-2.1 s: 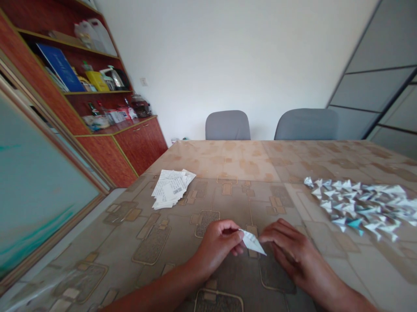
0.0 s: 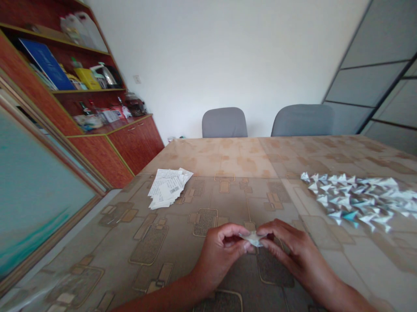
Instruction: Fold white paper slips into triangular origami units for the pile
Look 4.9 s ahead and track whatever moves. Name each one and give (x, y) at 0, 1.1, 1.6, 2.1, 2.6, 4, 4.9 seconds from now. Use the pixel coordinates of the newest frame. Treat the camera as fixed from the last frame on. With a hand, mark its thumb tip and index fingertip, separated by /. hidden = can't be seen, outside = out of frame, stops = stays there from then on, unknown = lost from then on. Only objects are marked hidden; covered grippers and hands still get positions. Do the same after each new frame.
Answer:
small white folded paper piece: (254, 238) (253, 235) (252, 247) (256, 244) (256, 247) (259, 244) (263, 245)
left hand: (253, 245)/(250, 240) (253, 240)/(251, 238) (253, 252)/(255, 249) (256, 250)/(253, 250) (248, 243)/(249, 247) (258, 254)/(258, 249) (256, 254)/(260, 245)
right hand: (263, 240)/(258, 240) (262, 240)/(255, 238) (258, 249)/(260, 253) (257, 244)/(260, 252) (261, 240)/(262, 248) (262, 236)/(266, 242) (273, 234)/(273, 238)

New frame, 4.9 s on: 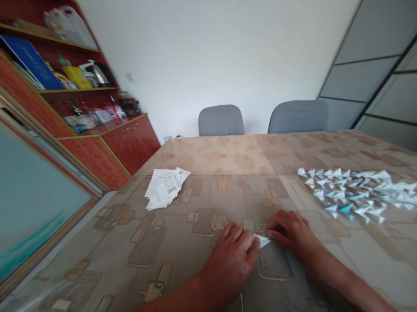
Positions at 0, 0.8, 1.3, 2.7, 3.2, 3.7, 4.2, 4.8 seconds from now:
left hand: (255, 251)/(258, 242) (257, 252)/(259, 243) (254, 253)/(255, 246) (251, 244)/(253, 248) (254, 238)/(251, 251) (251, 244)/(251, 255) (260, 250)/(256, 248) (258, 248)/(251, 250)
right hand: (271, 230)/(271, 234) (267, 234)/(267, 239) (259, 237)/(259, 246) (261, 239)/(261, 249) (259, 240)/(267, 254) (262, 237)/(275, 251) (267, 241)/(270, 239) (261, 244)/(269, 255)

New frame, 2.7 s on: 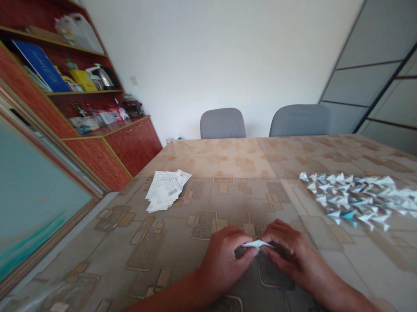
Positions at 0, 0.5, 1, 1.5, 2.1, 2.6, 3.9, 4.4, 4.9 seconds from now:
left hand: (252, 249)/(254, 254) (255, 244)/(252, 256) (252, 249)/(251, 261) (261, 256)/(257, 253) (259, 254)/(252, 256) (260, 254)/(254, 257) (248, 246)/(246, 249) (245, 254)/(255, 243) (244, 262)/(251, 247)
right hand: (262, 245)/(262, 255) (261, 246)/(268, 260) (263, 243)/(276, 257) (268, 246)/(271, 245) (262, 249)/(271, 261) (262, 245)/(272, 260) (264, 239)/(268, 246) stops

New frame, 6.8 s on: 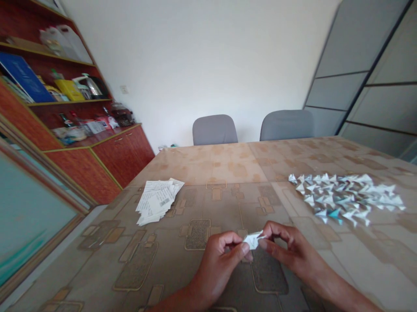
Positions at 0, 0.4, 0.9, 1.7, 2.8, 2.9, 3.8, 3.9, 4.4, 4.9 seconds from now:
small white folded paper piece: (252, 240) (253, 243) (253, 250) (253, 252) (252, 255) (252, 255) (253, 258) (252, 257) stops
left hand: (250, 243)/(251, 258) (250, 247)/(250, 242) (251, 252)/(253, 256) (248, 252)/(251, 256) (250, 253)/(251, 260) (250, 254)/(251, 259) (253, 254)/(250, 260) (252, 253)/(250, 259) (252, 251)/(251, 259) (250, 251)/(252, 261)
right hand: (260, 241)/(264, 250) (260, 242)/(264, 244) (262, 248)/(257, 254) (257, 246)/(262, 255) (259, 249)/(259, 257) (260, 248)/(260, 257) (262, 252)/(263, 262) (260, 250)/(259, 259) (258, 247)/(260, 257) (255, 246)/(258, 255)

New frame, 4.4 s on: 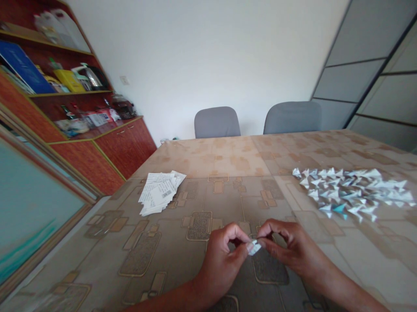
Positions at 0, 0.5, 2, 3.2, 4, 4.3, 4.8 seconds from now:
small white folded paper piece: (253, 247) (254, 246) (255, 237) (256, 229) (251, 233) (250, 232) (250, 237)
left hand: (253, 243)/(252, 251) (251, 243)/(253, 252) (257, 237)/(254, 237) (257, 237)/(257, 242) (254, 229)/(249, 233) (253, 229)/(249, 230) (248, 228)/(239, 229)
right hand: (259, 239)/(261, 249) (257, 239)/(259, 247) (259, 227)/(263, 239) (257, 233)/(262, 242) (261, 226)/(261, 235) (250, 233)/(257, 232) (259, 235)/(252, 237)

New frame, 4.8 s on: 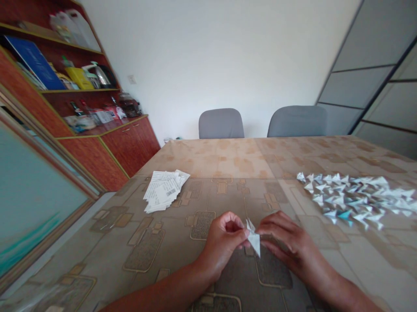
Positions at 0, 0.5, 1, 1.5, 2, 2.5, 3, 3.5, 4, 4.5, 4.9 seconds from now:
small white folded paper piece: (253, 239) (253, 243) (252, 248) (253, 245) (253, 245) (252, 245) (253, 243) (253, 242) (251, 237) (250, 234) (249, 228)
left hand: (252, 230)/(242, 230) (253, 232)/(244, 232) (242, 248)/(250, 249) (246, 249)/(249, 246) (246, 240)/(247, 243) (245, 240)/(246, 240) (247, 257)/(247, 247) (246, 257)/(251, 243) (248, 238)/(250, 240) (247, 236)/(245, 243) (247, 232)/(245, 238)
right hand: (263, 237)/(256, 239) (261, 244)/(252, 245) (255, 248)/(257, 255) (254, 243)/(257, 249) (254, 236)/(256, 242) (254, 234)/(258, 240) (255, 234)/(258, 238) (254, 233)/(253, 234) (254, 230)/(259, 239) (254, 232)/(256, 241) (255, 235)/(253, 226)

